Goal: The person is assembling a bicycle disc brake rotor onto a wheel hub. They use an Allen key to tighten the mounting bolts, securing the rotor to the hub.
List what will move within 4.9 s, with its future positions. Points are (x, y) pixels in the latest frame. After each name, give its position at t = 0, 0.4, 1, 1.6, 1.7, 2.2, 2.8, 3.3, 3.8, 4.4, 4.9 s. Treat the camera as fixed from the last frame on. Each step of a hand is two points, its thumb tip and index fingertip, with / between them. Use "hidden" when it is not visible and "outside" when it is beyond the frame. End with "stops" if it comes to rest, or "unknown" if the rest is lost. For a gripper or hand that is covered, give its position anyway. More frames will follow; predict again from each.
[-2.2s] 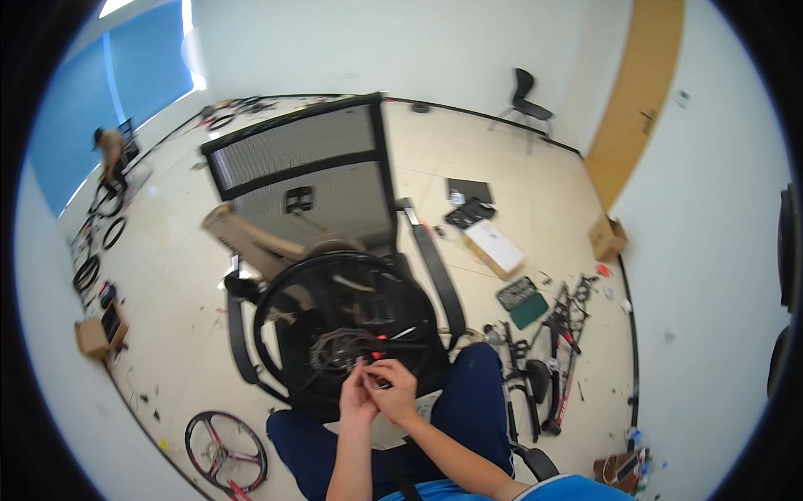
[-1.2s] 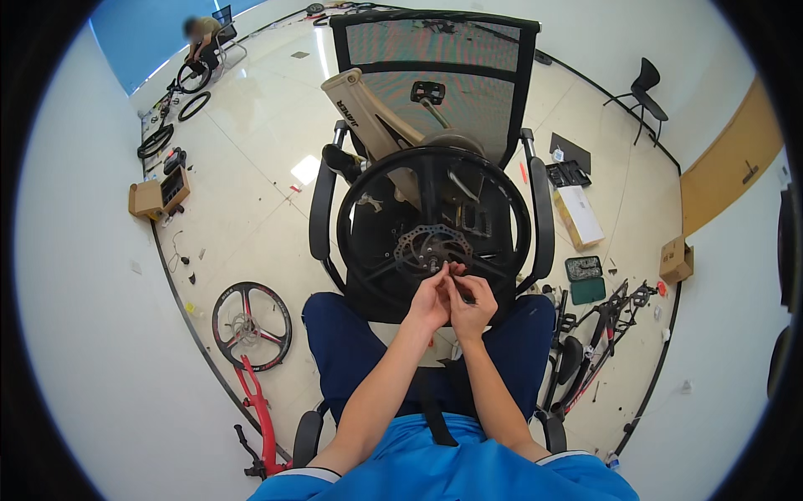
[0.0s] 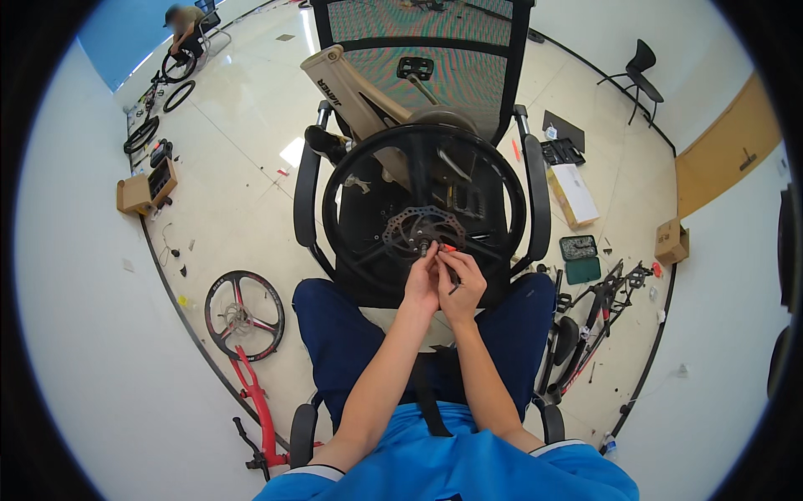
black L-shaped Allen key: (454, 281) (471, 286) (454, 277) (455, 281) (454, 283) (442, 286) (435, 275) (434, 280) (432, 291) stops
small rotor bolt: hidden hidden hidden (420, 278) (420, 275) (428, 257) (431, 255) (431, 254) (434, 265) stops
left hand: (432, 242)/(442, 246) (421, 270)/(429, 273) (413, 271)/(409, 270) (415, 277)/(412, 284) (421, 276)/(425, 286) (424, 252)/(433, 253) (430, 252)/(435, 259) (433, 255)/(433, 262) (435, 265)/(435, 272) (431, 263)/(432, 271) (432, 261)/(431, 267)
right hand: (443, 260)/(444, 252) (451, 271)/(454, 268) (439, 263)/(442, 258) (438, 264)/(442, 259) (439, 265)/(441, 259) (433, 272)/(433, 259) (437, 290)/(439, 277) (439, 300)/(431, 295) (436, 297)/(429, 298) stops

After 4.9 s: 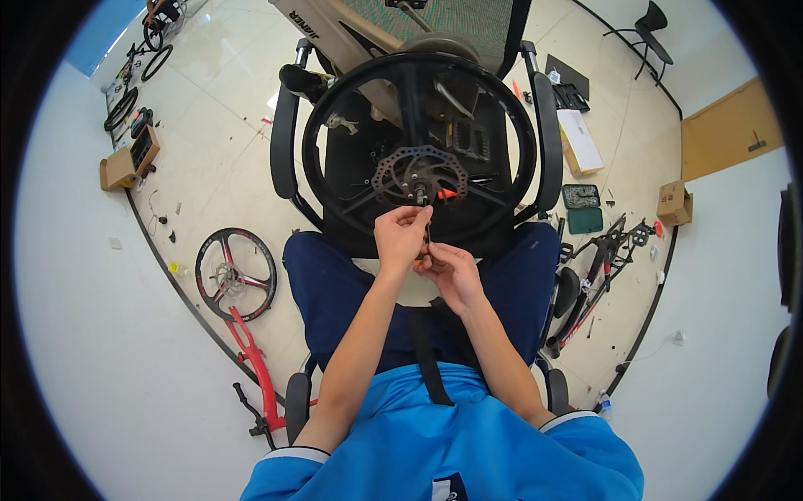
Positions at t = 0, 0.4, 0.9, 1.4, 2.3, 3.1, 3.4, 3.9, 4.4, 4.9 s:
right hand: (436, 243)/(422, 248) (428, 237)/(421, 247) (429, 238)/(417, 246) (424, 238)/(419, 248) (425, 241)/(437, 264) (436, 236)/(426, 239) (431, 228)/(418, 232) stops

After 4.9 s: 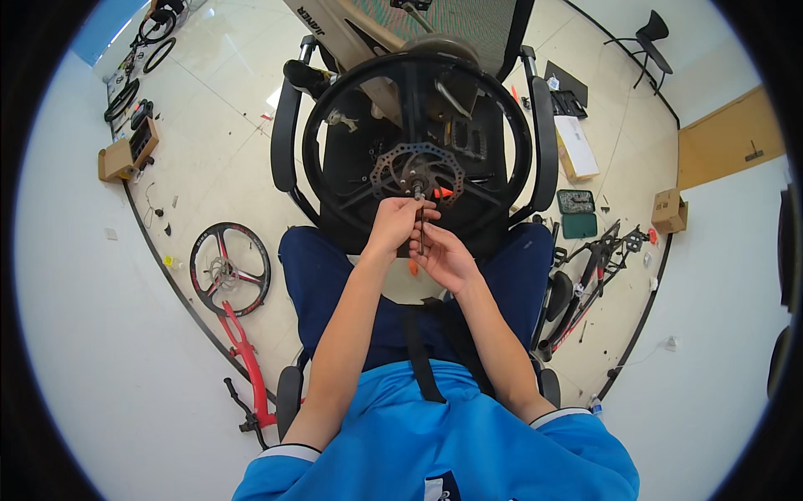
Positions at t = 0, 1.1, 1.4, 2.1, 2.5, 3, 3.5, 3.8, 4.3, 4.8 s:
small rotor bolt: hidden hidden hidden hidden (403, 216) (407, 196) (413, 195) (413, 201) (412, 198) hidden
left hand: (424, 198)/(432, 209) (424, 191)/(423, 204) (426, 197)/(427, 203) (397, 228)/(391, 227) (403, 215)/(398, 218) (404, 201)/(404, 208) (412, 198)/(411, 199) (412, 204)/(407, 202) (410, 202)/(406, 202) (411, 202)/(410, 210)
right hand: (430, 224)/(417, 225) (430, 224)/(422, 234) (429, 232)/(424, 240) (431, 252)/(428, 264) (424, 246)/(412, 258) (420, 225)/(402, 235) (419, 225)/(403, 233) (417, 225)/(402, 236) (417, 223)/(400, 232) (408, 225)/(397, 232)

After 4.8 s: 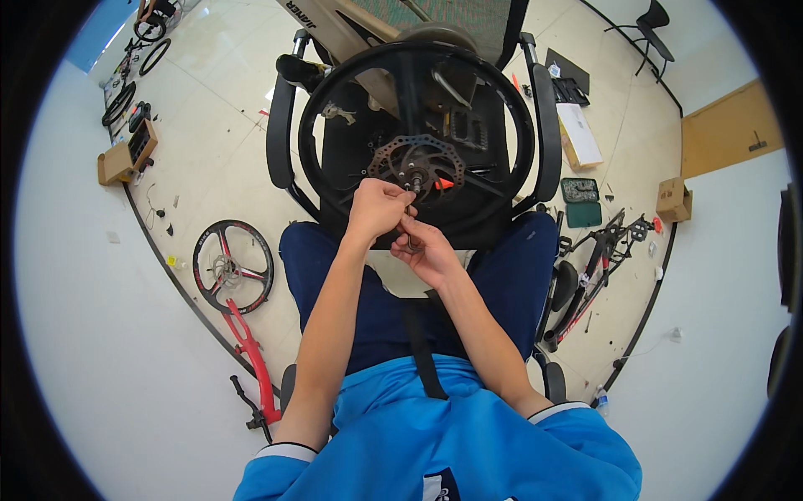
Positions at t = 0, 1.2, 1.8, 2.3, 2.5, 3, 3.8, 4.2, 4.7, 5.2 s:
black L-shaped Allen key: (408, 220) (410, 220) (414, 220) (417, 223) (422, 218) (443, 236) (452, 247) (451, 248) (450, 248) (451, 261)
left hand: (411, 195)/(411, 203) (415, 196)/(415, 202) (413, 194)/(413, 200) (410, 189)/(417, 197) (409, 183)/(412, 190) (401, 219)/(403, 226) (406, 218)/(394, 202) (404, 219)/(391, 206) (409, 211)/(397, 200) (409, 222)/(404, 224)
right hand: (409, 218)/(398, 226) (411, 217)/(401, 221) (417, 219)/(407, 223) (424, 220)/(408, 221) (425, 217)/(413, 219) (445, 242)/(435, 247) (455, 256)/(446, 264) (454, 256)/(445, 262) (453, 256)/(443, 263) (441, 263)/(438, 281)

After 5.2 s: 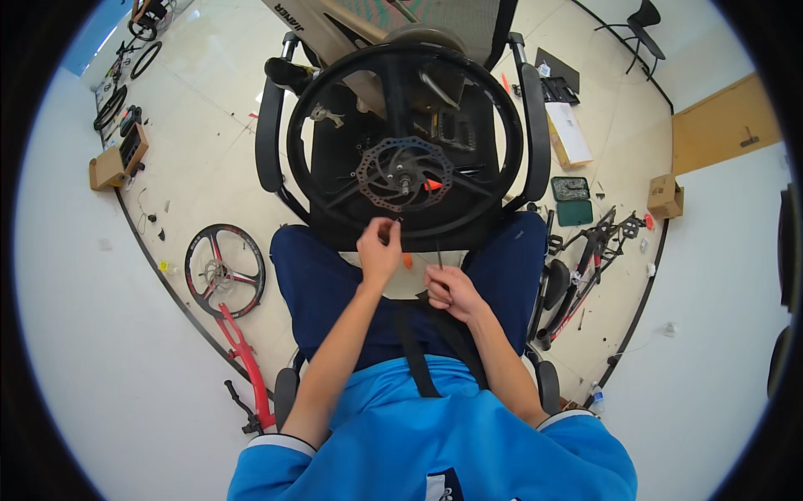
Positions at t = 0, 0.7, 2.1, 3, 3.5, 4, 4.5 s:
black L-shaped Allen key: (440, 262) (413, 269) (397, 238) (387, 220) stops
small rotor bolt: (398, 220) hidden (389, 202) (391, 175) stops
left hand: (398, 224)/(394, 226) (487, 449)/(505, 444) (387, 208)/(381, 207) (390, 182)/(396, 186) (393, 184)/(386, 192) (388, 183)/(395, 192) (394, 183)/(401, 195)
right hand: (430, 264)/(428, 283) (408, 280)/(414, 301) (388, 246)/(390, 275) (392, 215)/(384, 230) (395, 205)/(382, 213) stops

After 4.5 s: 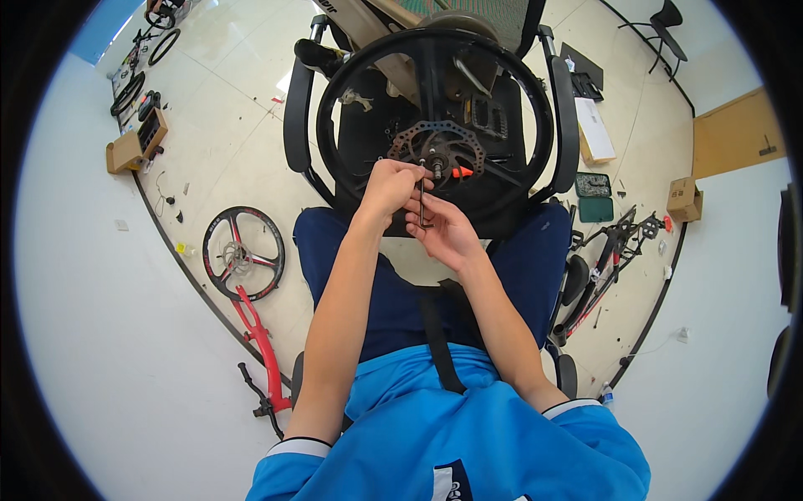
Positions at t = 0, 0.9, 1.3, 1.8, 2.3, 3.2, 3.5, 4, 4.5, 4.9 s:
black L-shaped Allen key: (422, 202) (425, 196) (425, 201) (423, 195) (452, 258) (438, 193) (434, 188) (434, 186) (426, 189) (429, 182)
small rotor bolt: hidden hidden hidden hidden (421, 211) (432, 151) (433, 151) (432, 150) (432, 152) hidden
left hand: (425, 168)/(431, 180) (422, 168)/(425, 179) (426, 169)/(432, 180) (422, 161)/(426, 172) (420, 213)/(415, 213) (433, 158)/(438, 168) (430, 153)/(437, 162) (431, 151)/(432, 163) stops
right hand: (431, 192)/(412, 193) (433, 188)/(421, 190) (434, 192)/(414, 192) (428, 196)/(413, 199) (452, 265)/(444, 269) (446, 180)/(425, 183) (442, 175)/(424, 176) (443, 173)/(430, 172) (439, 172)/(422, 172) (443, 169)/(431, 173)

